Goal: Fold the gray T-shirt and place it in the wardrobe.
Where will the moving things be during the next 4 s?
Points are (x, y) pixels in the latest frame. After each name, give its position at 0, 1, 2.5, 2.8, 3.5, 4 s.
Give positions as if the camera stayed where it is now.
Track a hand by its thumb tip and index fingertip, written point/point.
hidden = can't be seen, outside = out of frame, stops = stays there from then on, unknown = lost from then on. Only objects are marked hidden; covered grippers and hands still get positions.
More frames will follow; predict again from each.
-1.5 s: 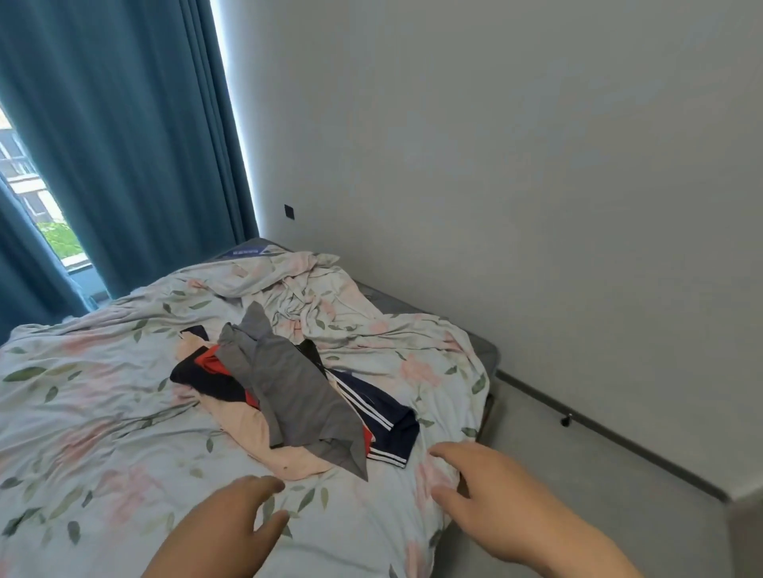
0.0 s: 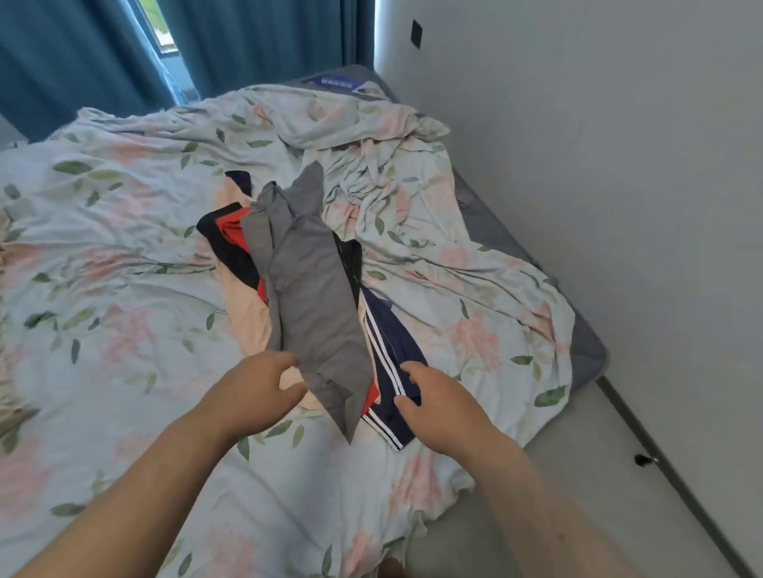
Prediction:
gray T-shirt: (310, 298) (313, 298) outside outside outside outside
left hand: (307, 377)/(302, 353) (323, 379)/(311, 373) unknown
right hand: (397, 389)/(400, 359) (364, 379)/(365, 369) unknown

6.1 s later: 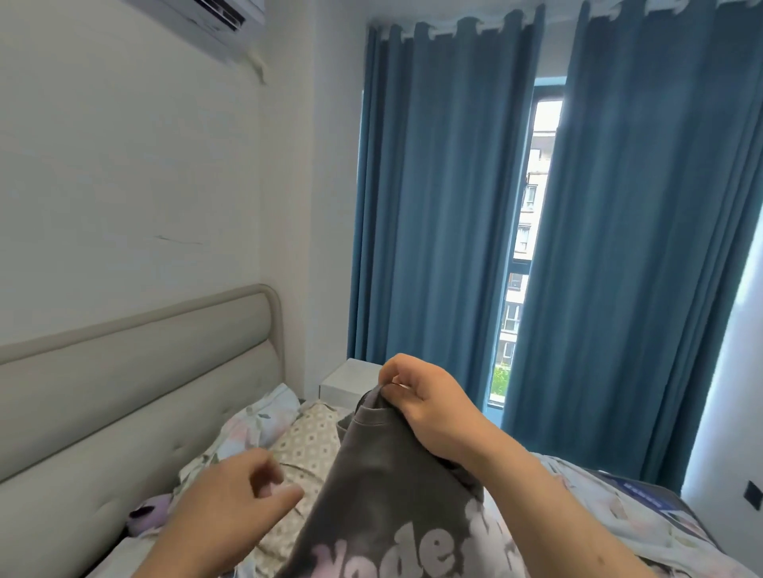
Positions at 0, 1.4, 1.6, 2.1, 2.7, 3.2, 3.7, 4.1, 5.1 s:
gray T-shirt: (393, 512) (513, 538) (498, 507) (456, 497) outside outside outside outside outside
left hand: (302, 494)/(283, 480) (464, 465)/(448, 458) (388, 470)/(392, 441) (240, 407)/(241, 431) outside outside outside outside outside
right hand: (380, 380)/(376, 389) (523, 327)/(521, 338) (541, 290)/(535, 304) (549, 301)/(561, 321) (497, 401)/(523, 423) (370, 547)/(375, 566) outside outside outside

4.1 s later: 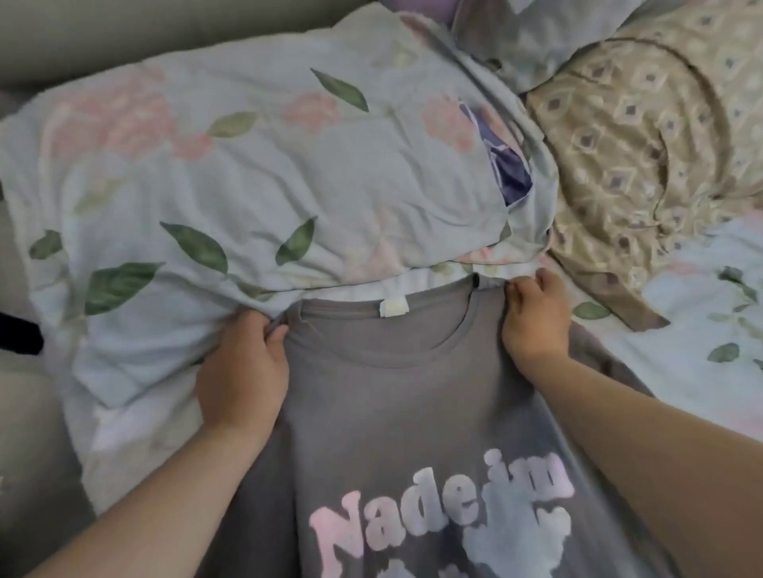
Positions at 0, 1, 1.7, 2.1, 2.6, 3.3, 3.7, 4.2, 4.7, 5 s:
gray T-shirt: (411, 459) (421, 433) (444, 478) (417, 497) (495, 525) (521, 499) (562, 469) (589, 454) (584, 461) (611, 500)
left hand: (274, 326)/(264, 335) (277, 329)/(263, 330) (508, 439)/(497, 382) (622, 461)/(592, 402) (628, 457)/(585, 397) (637, 462)/(589, 399) (608, 350)/(593, 329) (635, 325)/(657, 326) (639, 315)/(631, 315) (618, 414)/(567, 343)
right hand: (516, 292)/(514, 295) (505, 290)/(512, 291) (582, 333)/(574, 309) (650, 395)/(639, 403) (674, 411)/(640, 408) (697, 359)/(665, 360) (699, 392)/(690, 384) (710, 355)/(739, 320) (683, 404)/(697, 339) (689, 406)/(718, 344)

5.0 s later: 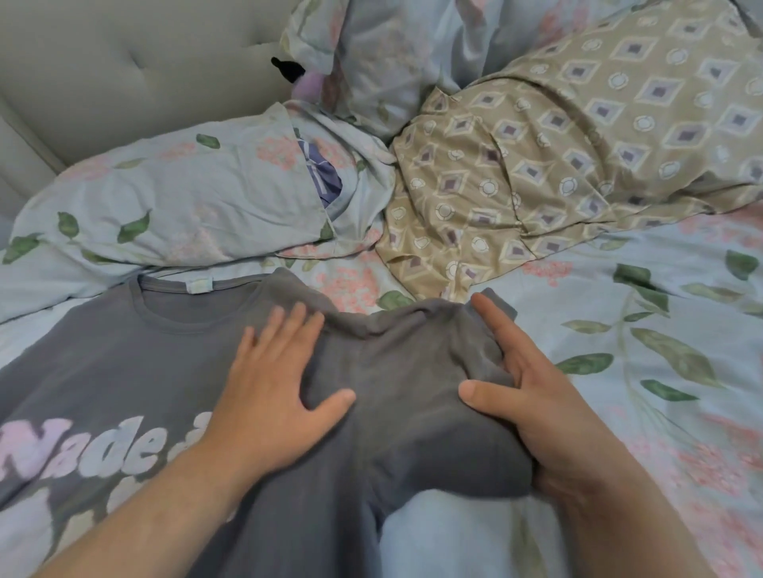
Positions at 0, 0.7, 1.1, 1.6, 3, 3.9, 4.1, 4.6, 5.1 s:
gray T-shirt: (227, 447) (168, 499) (89, 522) (94, 526) (161, 449) (54, 503) (55, 519) outside outside
left hand: (353, 393)/(324, 313) (231, 449)/(208, 376) (220, 445)/(199, 376) (178, 425)/(190, 378) outside outside outside outside outside
right hand: (452, 395)/(468, 303) (463, 386)/(462, 308) (262, 387)/(272, 285) (203, 448)/(246, 375) outside outside outside outside outside

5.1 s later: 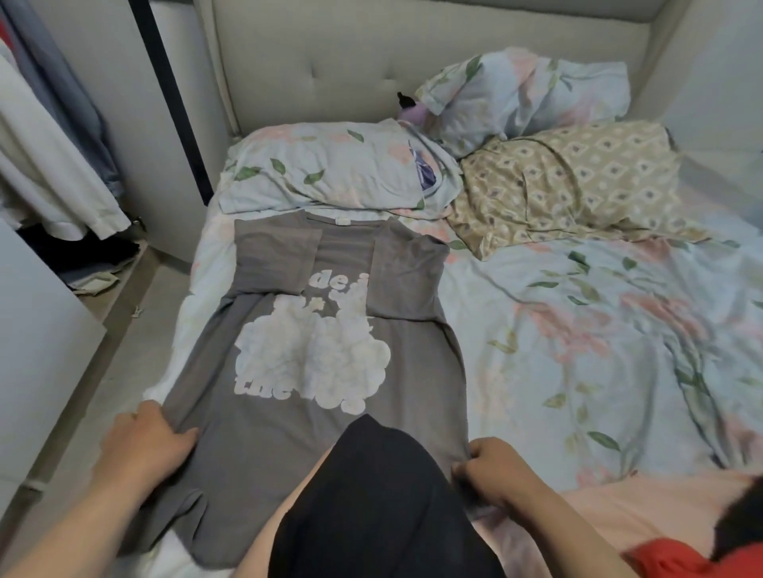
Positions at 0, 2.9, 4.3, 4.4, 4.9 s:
gray T-shirt: (316, 375) (291, 405) (317, 335) (317, 335) (325, 336)
left hand: (199, 427)/(166, 431) outside (258, 324)/(251, 293) (277, 403)/(276, 360) (148, 426)/(172, 397)
right hand: (465, 477)/(469, 485) (579, 295)/(588, 307) (387, 312)/(389, 279) (377, 371)/(370, 333) (487, 389)/(467, 371)

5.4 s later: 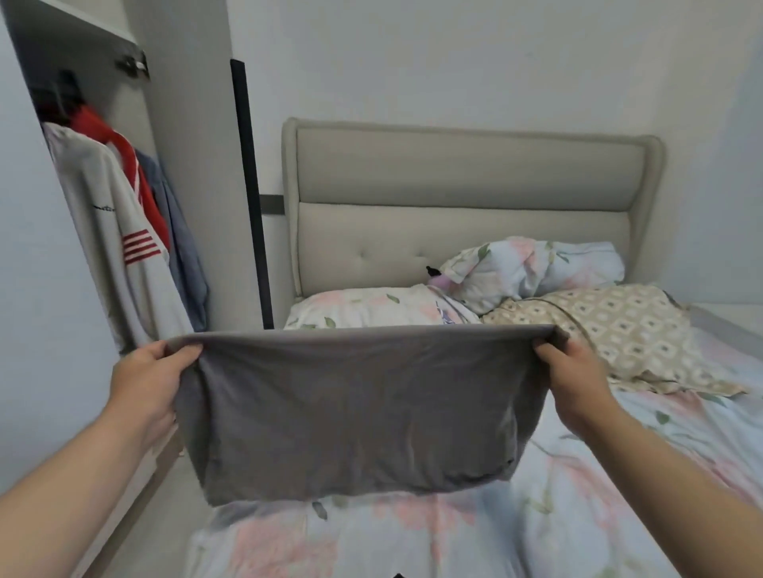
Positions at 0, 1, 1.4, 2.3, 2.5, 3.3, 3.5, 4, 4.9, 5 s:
gray T-shirt: (364, 411) (365, 481) (363, 491) (365, 484) (362, 476) (342, 483) (335, 476) (298, 480) (284, 489) (281, 489)
left hand: (198, 344)/(200, 343) (271, 392)/(269, 390) (330, 492)/(316, 460) (351, 481)/(330, 457) (456, 451)/(443, 444) (419, 432)/(417, 429) (368, 415)/(378, 402) (253, 442)/(268, 411) (219, 542)/(223, 540) (221, 541)/(223, 542)
right hand: (535, 346)/(527, 344) (467, 398)/(466, 391) (421, 467)/(423, 442) (482, 498)/(512, 516) (489, 509)/(507, 518) (438, 495)/(462, 507) (362, 470)/(388, 481) (232, 505)/(245, 509) (327, 523)/(361, 505) (338, 529)/(351, 527)

